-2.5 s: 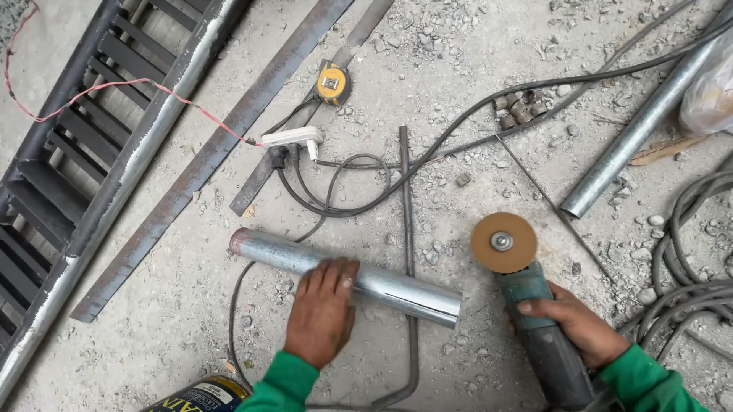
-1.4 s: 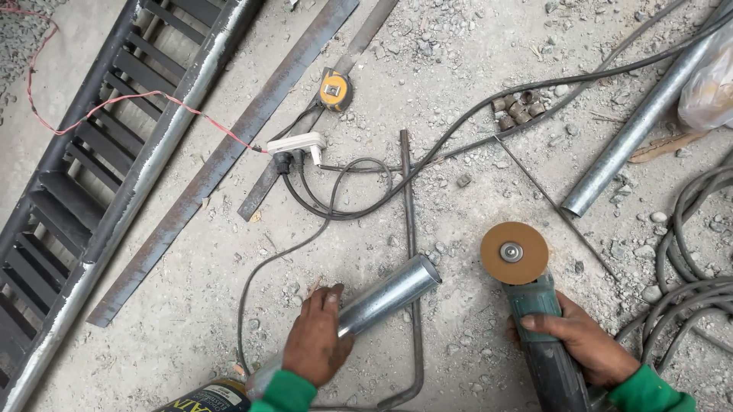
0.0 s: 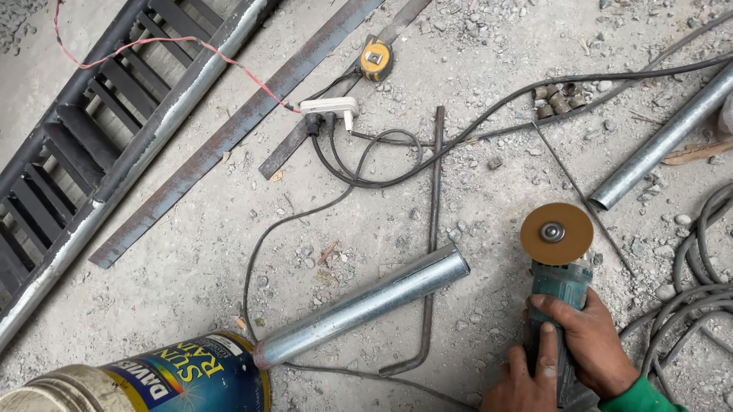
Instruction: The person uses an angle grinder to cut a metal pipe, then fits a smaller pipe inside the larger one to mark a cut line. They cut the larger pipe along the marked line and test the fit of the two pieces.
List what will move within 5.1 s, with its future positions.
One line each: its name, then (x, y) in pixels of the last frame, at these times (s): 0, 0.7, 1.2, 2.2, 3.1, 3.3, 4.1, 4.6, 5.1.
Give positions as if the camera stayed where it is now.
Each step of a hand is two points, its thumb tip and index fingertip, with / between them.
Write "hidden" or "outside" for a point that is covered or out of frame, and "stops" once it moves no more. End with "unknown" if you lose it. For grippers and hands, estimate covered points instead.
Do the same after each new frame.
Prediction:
angle grinder with brown disc: (557, 300) (545, 295) (507, 282) (505, 283) (518, 284) (519, 280) (516, 274) (516, 279) (522, 286)
wide galvanized pipe with reddish end: (364, 308) (354, 291) (349, 284) stops
left hand: (554, 367)/(547, 327) (378, 308)/(350, 260) (359, 300)/(347, 269) (359, 298)/(347, 263) (350, 303)/(349, 264) (351, 305)/(347, 264) (354, 306)/(349, 266) (353, 307)/(347, 264) (351, 300)/(348, 262)
right hand: (537, 300)/(547, 286) (522, 314)/(543, 301) (485, 305)/(520, 286) (486, 315)/(529, 302) (493, 310)/(538, 289) (495, 308)/(538, 293) (493, 302)/(536, 282) (494, 307)/(541, 287) (497, 312)/(549, 295)

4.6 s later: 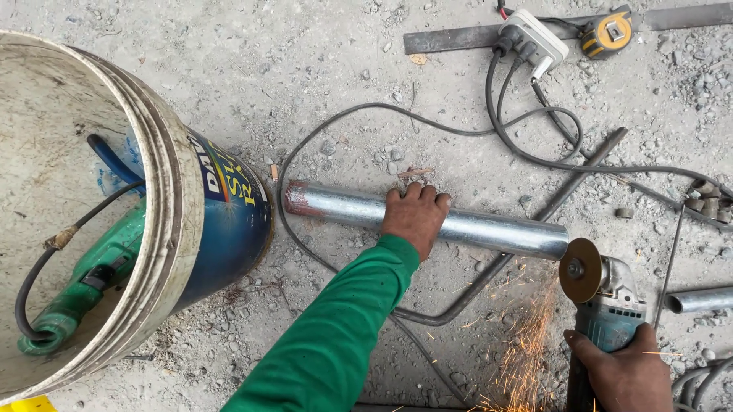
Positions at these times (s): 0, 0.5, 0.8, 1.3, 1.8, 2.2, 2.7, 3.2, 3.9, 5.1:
angle grinder with brown disc: (607, 325) (597, 331) (597, 334) (634, 385) (653, 385) (632, 375) (616, 364) (631, 326) (655, 331) (659, 340)
wide galvanized pipe with reddish end: (425, 220) (429, 220) (439, 220) (473, 251) (478, 227) (500, 248) (536, 253) (618, 264) stops
long galvanized pipe: (708, 299) (708, 299) (708, 299) (708, 299) (708, 299) (708, 299) (708, 299) (708, 299) (708, 299) outside
left hand: (417, 243)/(440, 201) (421, 236)/(442, 200) (420, 239)/(446, 203) (407, 266)/(420, 231) (401, 240)/(422, 195) (426, 266)/(437, 227) (437, 285)/(466, 219) (561, 402)/(540, 391) outside/(590, 401) (345, 189)/(339, 193)
right hand: (571, 334)/(619, 344) (559, 338)/(610, 352) (563, 344)/(597, 353) (603, 385)/(621, 378) (627, 379)/(622, 367) (605, 372)/(599, 353) (597, 361)/(583, 349) (632, 323)/(630, 313) (619, 353)/(646, 345) outside

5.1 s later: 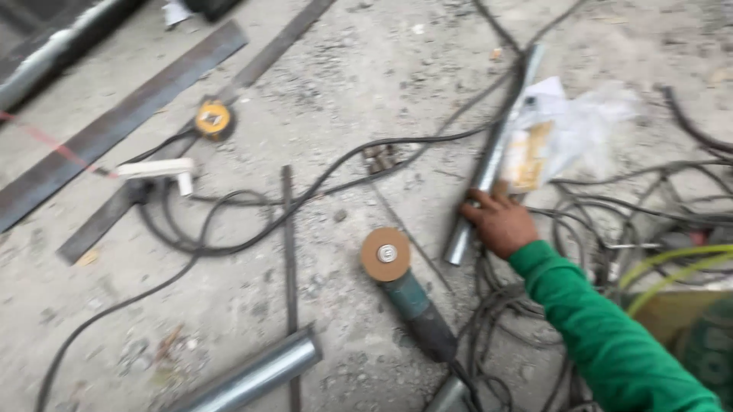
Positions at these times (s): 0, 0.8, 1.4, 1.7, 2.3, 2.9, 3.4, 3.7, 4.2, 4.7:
wide galvanized pipe with reddish end: (235, 387) outside (198, 371) (208, 384) outside outside (165, 405) (167, 408) (176, 386) (175, 393)
narrow galvanized pipe: (447, 397) outside (438, 358) (448, 350) (435, 378) (438, 379) (415, 375) (417, 378) (416, 368) (417, 376)
long galvanized pipe: (495, 154) (490, 189) stops
left hand: (154, 389)/(158, 393) (245, 411)/(217, 366) (221, 370)/(205, 325) outside/(190, 349) outside/(201, 392) outside/(174, 378) outside/(183, 373) outside/(183, 386) (167, 407)/(195, 370) outside/(198, 373)
right hand: (480, 222)/(464, 210) outside (454, 392)/(451, 360) (481, 382)/(472, 340) (463, 400)/(444, 351) (410, 405)/(397, 368) (397, 397)/(386, 363) (398, 402)/(386, 368) (391, 387)/(384, 356) (397, 395)/(386, 362)

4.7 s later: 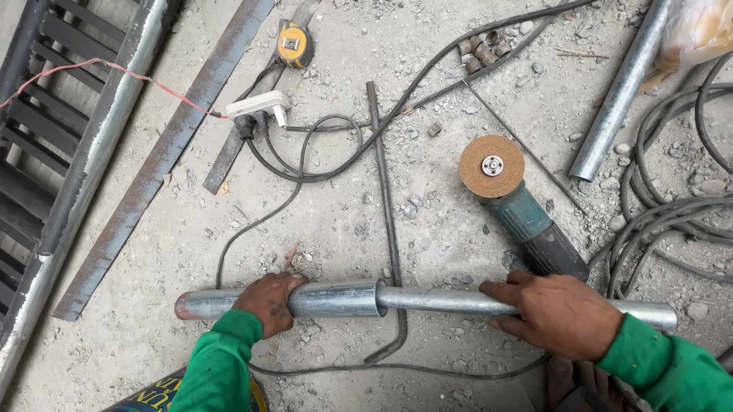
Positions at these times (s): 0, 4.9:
wide galvanized pipe with reddish end: (282, 302) (179, 335)
left hand: (287, 318)/(307, 289) (186, 400)/(165, 319)

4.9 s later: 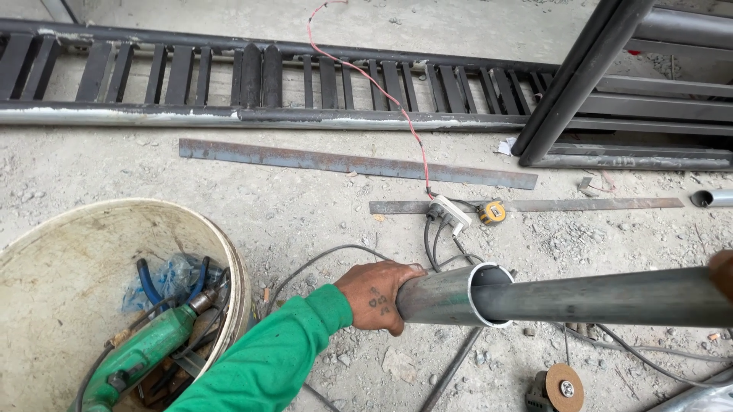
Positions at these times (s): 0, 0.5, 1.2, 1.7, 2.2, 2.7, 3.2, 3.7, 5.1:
angle grinder with brown disc: (552, 396) (552, 396) (552, 396) (552, 396) outside outside stops
wide galvanized pipe with reddish end: (435, 298) (442, 339) (392, 332) (403, 334) (422, 335) (398, 326) (407, 305) (414, 311) (408, 299)
left hand: (401, 332)/(431, 281) (408, 346)/(442, 321) (401, 362)/(415, 334) (392, 359)/(416, 330) (432, 319)/(400, 313) (412, 309)/(384, 313) (422, 285)/(392, 290) (431, 293)/(401, 297) outside

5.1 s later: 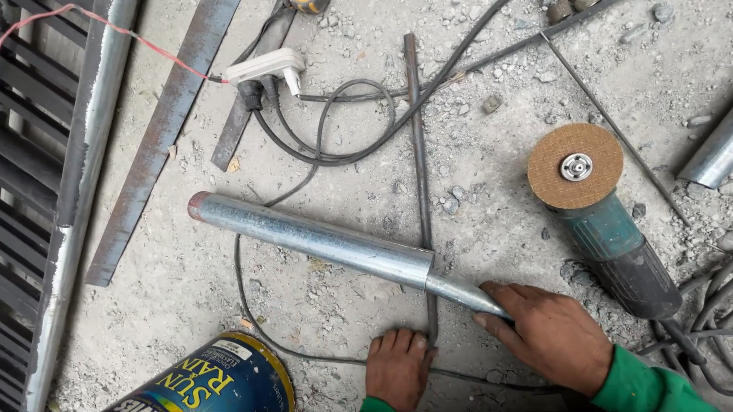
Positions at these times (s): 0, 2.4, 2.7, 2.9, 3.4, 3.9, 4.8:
wide galvanized pipe with reddish end: (312, 238) (312, 238) (312, 238) (312, 238) (298, 231) stops
narrow galvanized pipe: (527, 320) (517, 313) (519, 319) (527, 319) (543, 334) (549, 337) (537, 327)
white cigarette with orange filter: hidden hidden hidden (243, 317) (300, 210) (310, 209) (314, 203)
right hand: (479, 322)/(482, 287) (507, 332)/(513, 276) (512, 333)/(519, 277) (517, 335)/(522, 282) (523, 343)/(521, 303) (525, 346)/(523, 307) (512, 335)/(502, 296)

